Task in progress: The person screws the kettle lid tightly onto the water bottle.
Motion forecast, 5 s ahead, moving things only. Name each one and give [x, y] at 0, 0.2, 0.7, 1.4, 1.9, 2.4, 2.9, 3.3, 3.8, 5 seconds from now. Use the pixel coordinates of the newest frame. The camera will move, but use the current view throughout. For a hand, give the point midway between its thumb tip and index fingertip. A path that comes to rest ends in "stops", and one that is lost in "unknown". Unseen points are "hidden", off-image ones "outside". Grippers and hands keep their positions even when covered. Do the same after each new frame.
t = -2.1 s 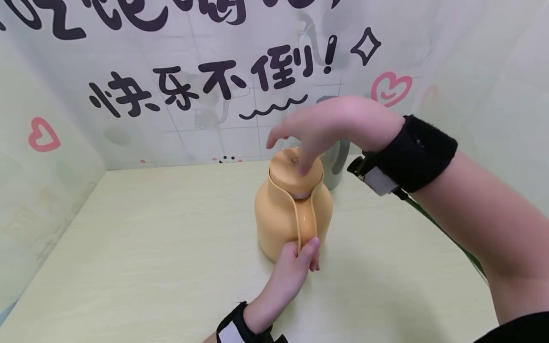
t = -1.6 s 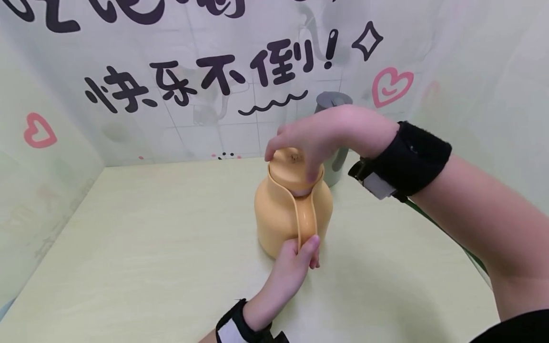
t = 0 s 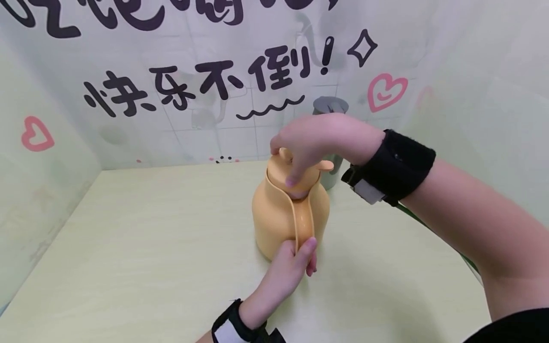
right hand: [275, 172] [274, 170] [277, 172] [278, 156] [280, 171] [276, 174] [272, 172] [273, 172] [275, 158] [282, 173]

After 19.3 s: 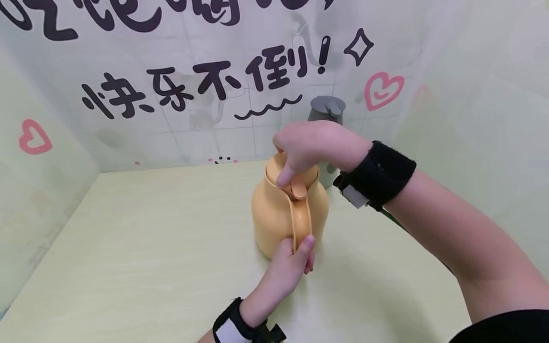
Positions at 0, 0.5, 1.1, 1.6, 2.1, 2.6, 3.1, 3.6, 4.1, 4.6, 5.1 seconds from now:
orange thermos kettle: [290, 216] [290, 217] [291, 216] [291, 216] [292, 213] [318, 208] [343, 200] [348, 200] stops
orange kettle lid with lever: [292, 171] [292, 170] [292, 169] [292, 169] [293, 167] [325, 158] [355, 151] [360, 154] stops
left hand: [306, 252] [306, 250] [307, 251] [307, 252] [309, 250] [338, 246] [369, 235] [375, 232] stops
right hand: [280, 171] [279, 170] [331, 170] [315, 213] [312, 215] [337, 210] [362, 203] [366, 203] stops

